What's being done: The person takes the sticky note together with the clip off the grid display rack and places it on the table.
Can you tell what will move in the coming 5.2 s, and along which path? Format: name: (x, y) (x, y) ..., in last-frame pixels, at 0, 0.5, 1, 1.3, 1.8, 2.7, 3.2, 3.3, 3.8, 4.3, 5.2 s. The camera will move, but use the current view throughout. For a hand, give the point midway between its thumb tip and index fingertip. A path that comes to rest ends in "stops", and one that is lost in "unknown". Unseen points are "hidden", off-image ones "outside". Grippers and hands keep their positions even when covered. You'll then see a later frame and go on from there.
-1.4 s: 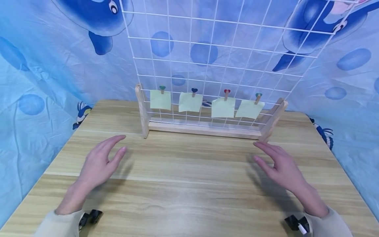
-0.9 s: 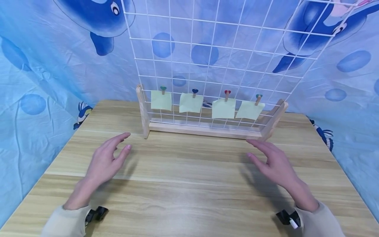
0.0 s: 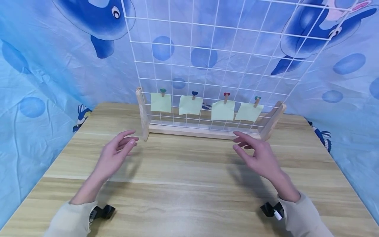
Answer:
left hand: (130, 137) (137, 131) (143, 126) (144, 123) (148, 118) (154, 113) stops
right hand: (231, 141) (221, 137) (212, 131) (207, 129) (199, 124) (187, 112) (169, 97) (166, 94) (156, 89) stops

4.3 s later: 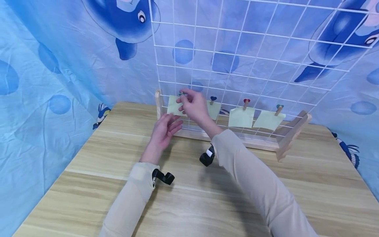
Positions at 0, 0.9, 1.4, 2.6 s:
wooden clip with green heart: (181, 94) (182, 95) (183, 93) (216, 116)
left hand: (170, 113) (169, 113) (170, 114) (164, 118)
right hand: (176, 92) (176, 92) (178, 91) (212, 116)

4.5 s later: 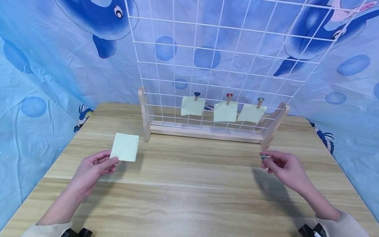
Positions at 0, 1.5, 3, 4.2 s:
pale green sticky note: (125, 147) (125, 161) stops
wooden clip with green heart: (264, 157) (280, 170) hidden (280, 168)
left hand: (112, 158) (108, 163) (160, 136) (178, 113)
right hand: (260, 158) (281, 171) (229, 139) (197, 97)

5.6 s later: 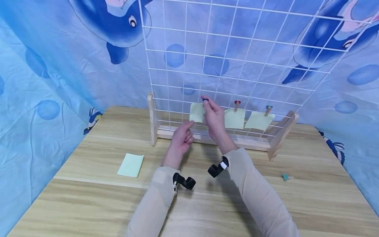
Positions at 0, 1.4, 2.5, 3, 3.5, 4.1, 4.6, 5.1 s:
pale green sticky note: (198, 113) (200, 122) (181, 145) (174, 154) (166, 160) (167, 164) (171, 167) (171, 167)
wooden clip with blue heart: (205, 101) (229, 120) (253, 156) (267, 169) (287, 178) (304, 190) (294, 190) (294, 190)
left hand: (188, 123) (185, 132) (163, 156) (153, 166) (145, 170) stops
right hand: (200, 97) (225, 118) (249, 154) (264, 167) (284, 178) (303, 188) (305, 186) (299, 181)

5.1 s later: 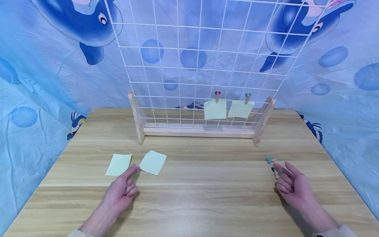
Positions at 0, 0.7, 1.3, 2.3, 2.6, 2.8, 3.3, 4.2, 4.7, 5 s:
pale green sticky note: (215, 109) (215, 109) (215, 109) (215, 109) (215, 109) (215, 109) (209, 111) (210, 111) (208, 115) (209, 126)
left hand: (132, 167) (157, 150) (181, 129) (198, 120) (202, 120) (205, 120) (202, 122) (205, 122) (203, 127) (200, 135)
right hand: (280, 164) (256, 148) (241, 131) (222, 98) (215, 94) (212, 94) (212, 96) (214, 95) stops

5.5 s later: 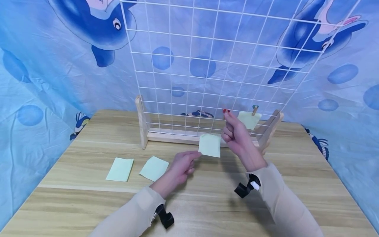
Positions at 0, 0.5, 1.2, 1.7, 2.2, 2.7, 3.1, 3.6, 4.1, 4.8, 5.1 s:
pale green sticky note: (210, 145) (200, 152) (192, 159) (192, 163) (194, 165) (195, 170) stops
wooden clip with red heart: (226, 112) (231, 127) (250, 147) (263, 168) (274, 186) (279, 194) (278, 197) (279, 200) stops
left hand: (198, 155) (189, 162) (180, 168) (177, 172) (171, 177) (177, 181) (179, 182) (179, 181) (178, 182) (188, 174) (198, 163)
right hand: (224, 114) (229, 129) (247, 151) (259, 171) (269, 188) (272, 196) (272, 198) (272, 194) (270, 187) (268, 146) (262, 130)

